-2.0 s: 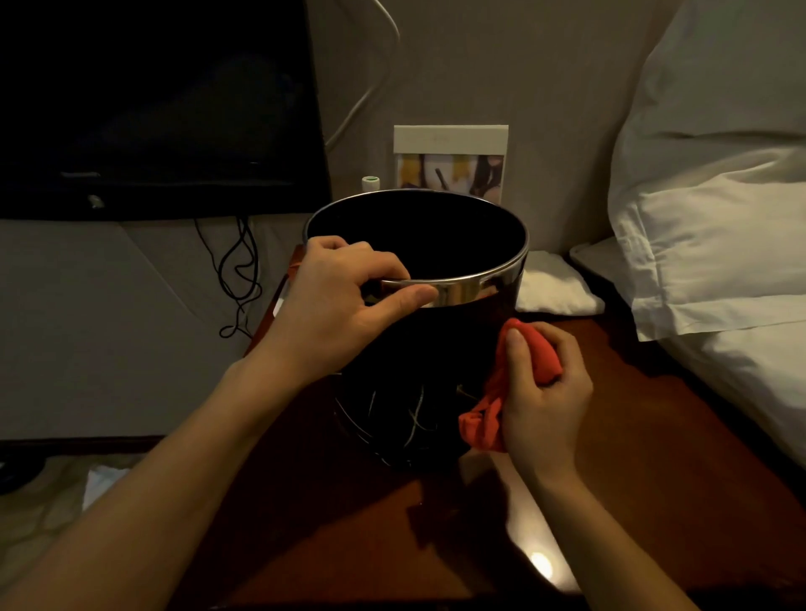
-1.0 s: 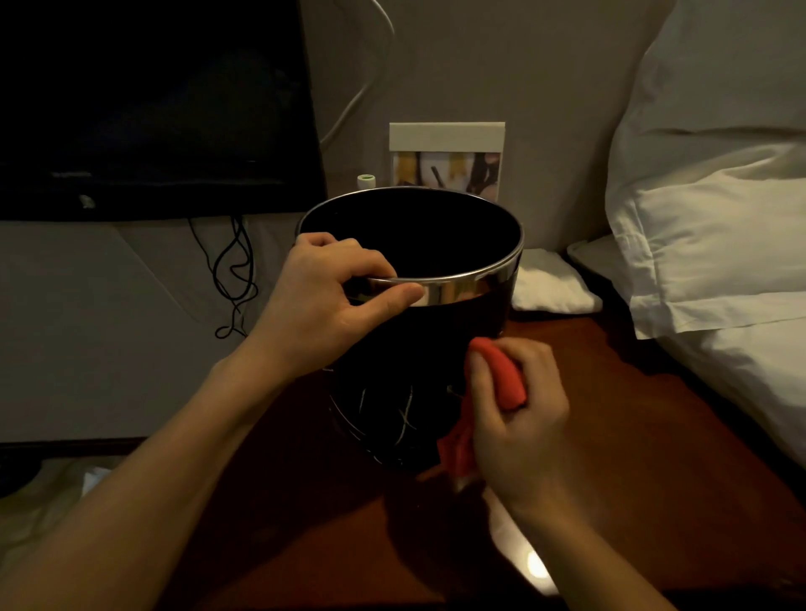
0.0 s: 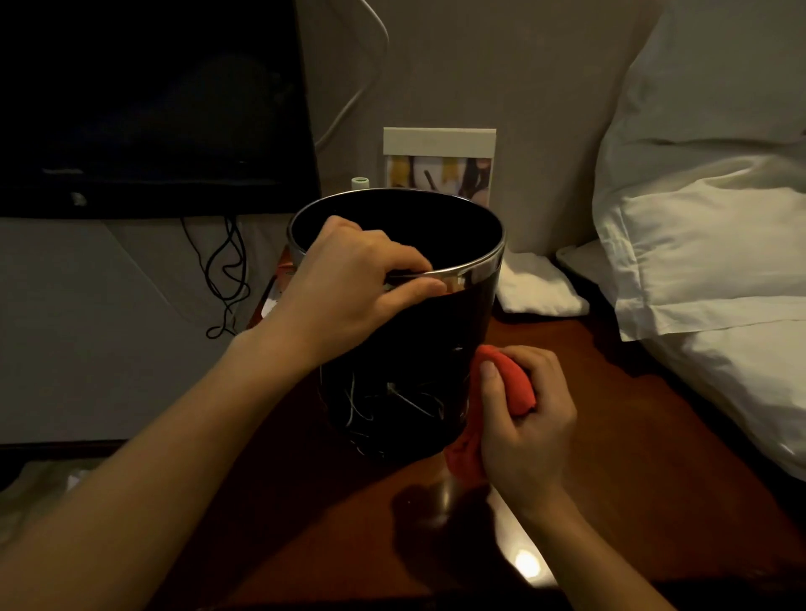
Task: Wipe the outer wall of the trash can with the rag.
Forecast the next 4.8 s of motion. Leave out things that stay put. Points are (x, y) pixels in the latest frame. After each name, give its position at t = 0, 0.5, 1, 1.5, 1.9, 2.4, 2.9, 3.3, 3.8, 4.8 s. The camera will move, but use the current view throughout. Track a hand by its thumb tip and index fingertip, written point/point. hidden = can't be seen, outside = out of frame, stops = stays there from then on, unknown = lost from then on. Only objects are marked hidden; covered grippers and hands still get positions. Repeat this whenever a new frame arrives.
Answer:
black trash can with silver rim: (397, 324) (394, 326) (391, 327) (391, 326) (390, 326) (390, 325) (392, 326) (390, 326) (388, 327) (382, 330)
red rag: (491, 401) (479, 371) (446, 419) (441, 425) (451, 376) (480, 348) (488, 338) (482, 374) (475, 395) (481, 386)
left hand: (446, 282)/(442, 273) (407, 284)/(418, 277) (405, 291)/(413, 277) (403, 290)/(411, 274) (409, 295)/(411, 277) (404, 289)/(411, 275) (403, 290)/(410, 273) (401, 289)/(409, 275) (390, 287)/(401, 277) (381, 288)/(384, 277)
right hand: (491, 363)/(489, 354) (474, 335)/(478, 323) (433, 386)/(441, 366) (427, 397)/(437, 375) (440, 347)/(452, 327) (470, 319)/(479, 305) (489, 298)/(493, 292) (480, 338)/(482, 330) (475, 356)/(475, 347) (480, 350)/(479, 338)

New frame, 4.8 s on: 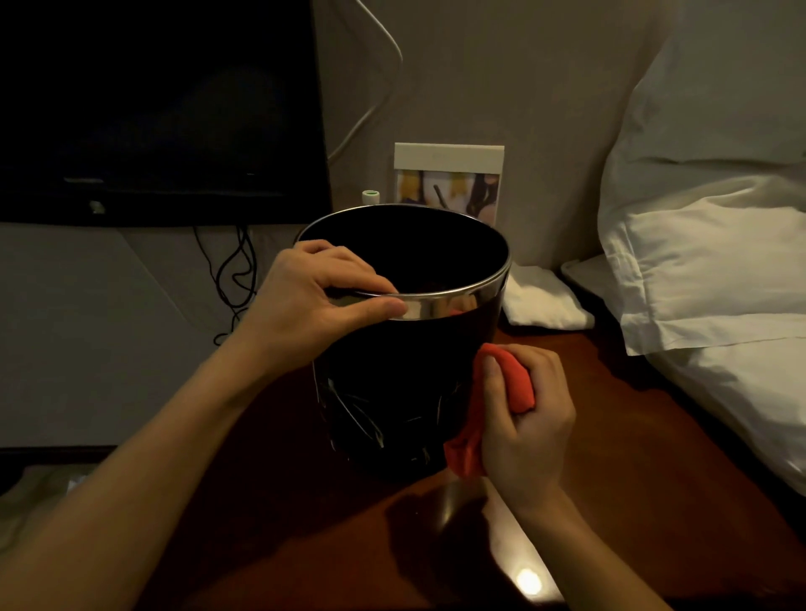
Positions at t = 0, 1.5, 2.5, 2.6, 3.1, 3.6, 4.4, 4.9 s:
red rag: (492, 398) (469, 368) (493, 382) (492, 375) (454, 434) (447, 435) (493, 391) (512, 354)
left hand: (399, 301)/(401, 290) (397, 299)/(386, 296) (420, 296)/(416, 292) (412, 292)/(406, 291) (406, 290)/(397, 292) (405, 291)/(396, 293) (409, 293)/(397, 293) (414, 294)/(416, 282)
right hand: (491, 362)/(490, 351) (460, 338)/(472, 320) (491, 346)/(495, 334) (489, 337)/(494, 325) (438, 404)/(446, 381) (433, 404)/(442, 379) (493, 352)/(496, 343) (523, 317)/(534, 304)

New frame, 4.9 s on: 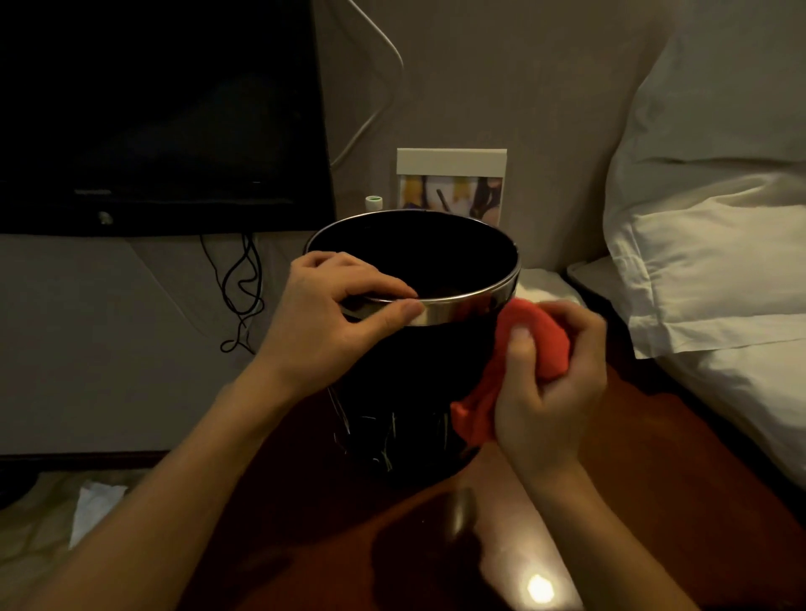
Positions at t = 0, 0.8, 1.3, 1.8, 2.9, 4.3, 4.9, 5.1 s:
red rag: (516, 360) (464, 366) (514, 337) (526, 331) (512, 335) (529, 314) (526, 313) (533, 304)
left hand: (415, 302)/(418, 290) (424, 311)/(426, 296) (409, 308)/(412, 296) (392, 300)/(393, 297) (412, 310)/(410, 295) (407, 310)/(405, 304) (404, 305)/(403, 288) (407, 303)/(406, 296)
right hand: (526, 323)/(537, 310) (457, 328)/(472, 314) (516, 295)/(522, 293) (534, 287)/(539, 285) (506, 296)/(514, 283) (523, 263)/(522, 262) (517, 263)/(515, 261) (520, 259)/(518, 257)

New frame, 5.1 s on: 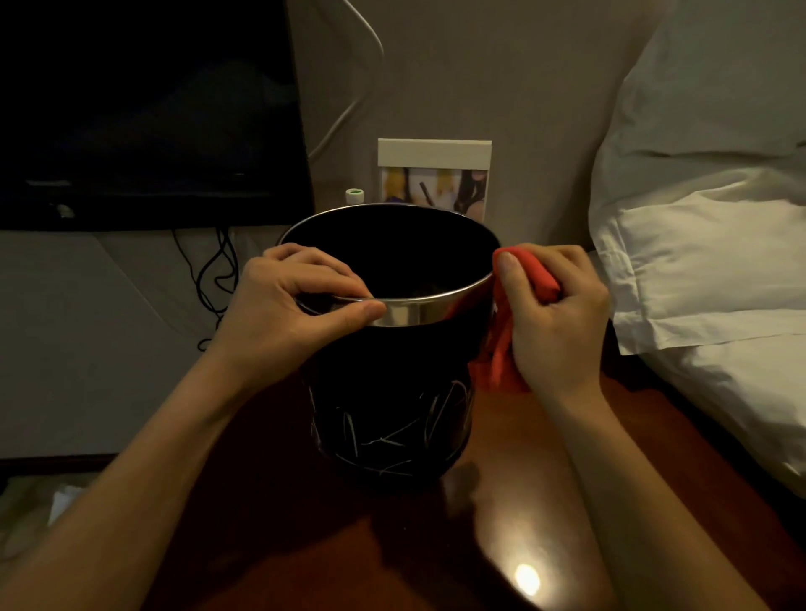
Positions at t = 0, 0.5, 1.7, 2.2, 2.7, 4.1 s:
black trash can with silver rim: (392, 345) (385, 348) (378, 345) (376, 342) (375, 343) (383, 347)
red rag: (516, 305) (487, 333) (503, 312) (461, 336) (431, 366) (500, 354)
left hand: (382, 306)/(381, 299) (447, 297)/(450, 281) (392, 304)/(380, 299) (396, 320)/(390, 296) (358, 310)/(388, 297) (345, 304)/(379, 300)
right hand: (503, 257)/(501, 255) (476, 283)/(475, 272) (487, 266)/(490, 258) (451, 285)/(454, 274) (417, 331)/(432, 312) (506, 306)/(509, 305)

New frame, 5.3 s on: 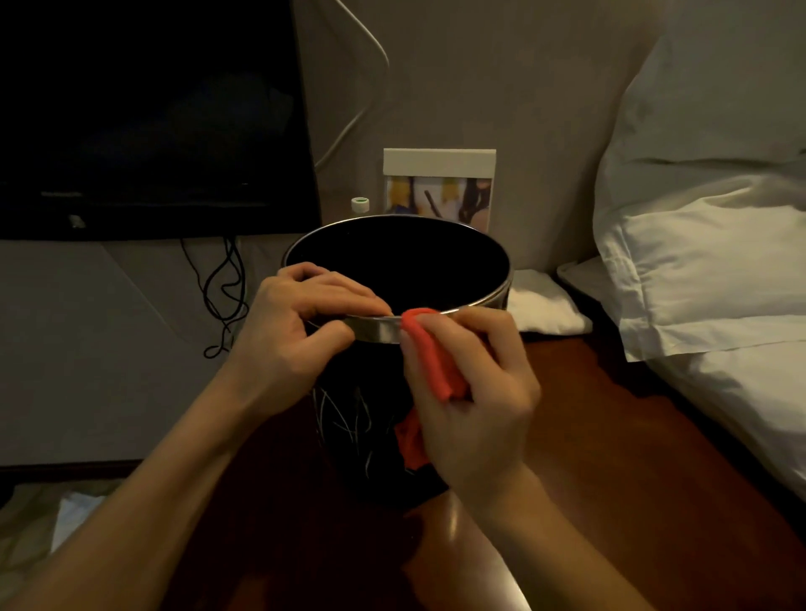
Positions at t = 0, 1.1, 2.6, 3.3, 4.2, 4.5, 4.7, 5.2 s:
red rag: (431, 372) (508, 350) (512, 369) (477, 398) (483, 385) (453, 440) (459, 405) (449, 414)
left hand: (351, 324)/(395, 314) (340, 304)/(374, 311) (380, 310)/(387, 304) (444, 295)/(442, 294) (376, 311)/(381, 298) (382, 314)/(378, 303) (386, 314)/(383, 302) (394, 315)/(388, 304)
right hand: (418, 332)/(431, 308) (518, 306)/(520, 294) (515, 333)/(521, 317) (473, 368)/(482, 342) (475, 350)/(488, 330) (439, 407)/(447, 381) (447, 371)/(457, 350) (433, 385)/(444, 357)

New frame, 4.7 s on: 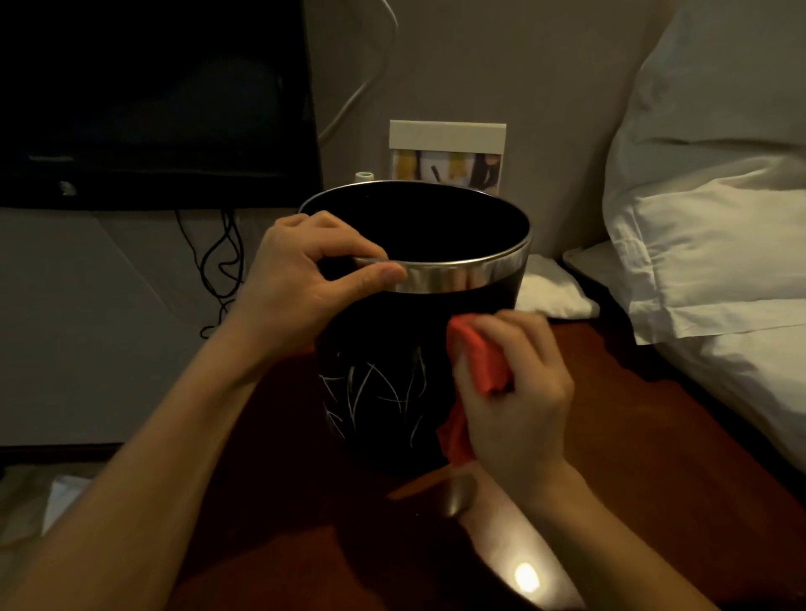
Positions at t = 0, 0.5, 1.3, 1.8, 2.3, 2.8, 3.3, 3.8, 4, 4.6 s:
black trash can with silver rim: (413, 325) (409, 332) (406, 346) (412, 346) (408, 340) (426, 357) (426, 359) stops
red rag: (474, 372) (462, 381) (451, 402) (464, 386) (472, 379) (495, 390) (467, 412) (464, 402) (437, 449) (440, 406)
left hand: (401, 268)/(397, 255) (410, 267)/(403, 257) (418, 270)/(405, 257) (411, 269)/(411, 247) (413, 267)/(396, 273) (442, 278)/(411, 288) (445, 277)/(411, 286) (452, 276)/(420, 287) (453, 277)/(424, 288) (456, 278)/(429, 290)
right hand: (461, 336)/(472, 314) (446, 350)/(457, 322) (435, 378)/(444, 346) (448, 368)/(455, 340) (455, 351)/(466, 325) (478, 374)/(489, 339) (456, 382)/(465, 355) (443, 384)/(456, 355) (430, 409)/(439, 378) (424, 378)/(438, 349)

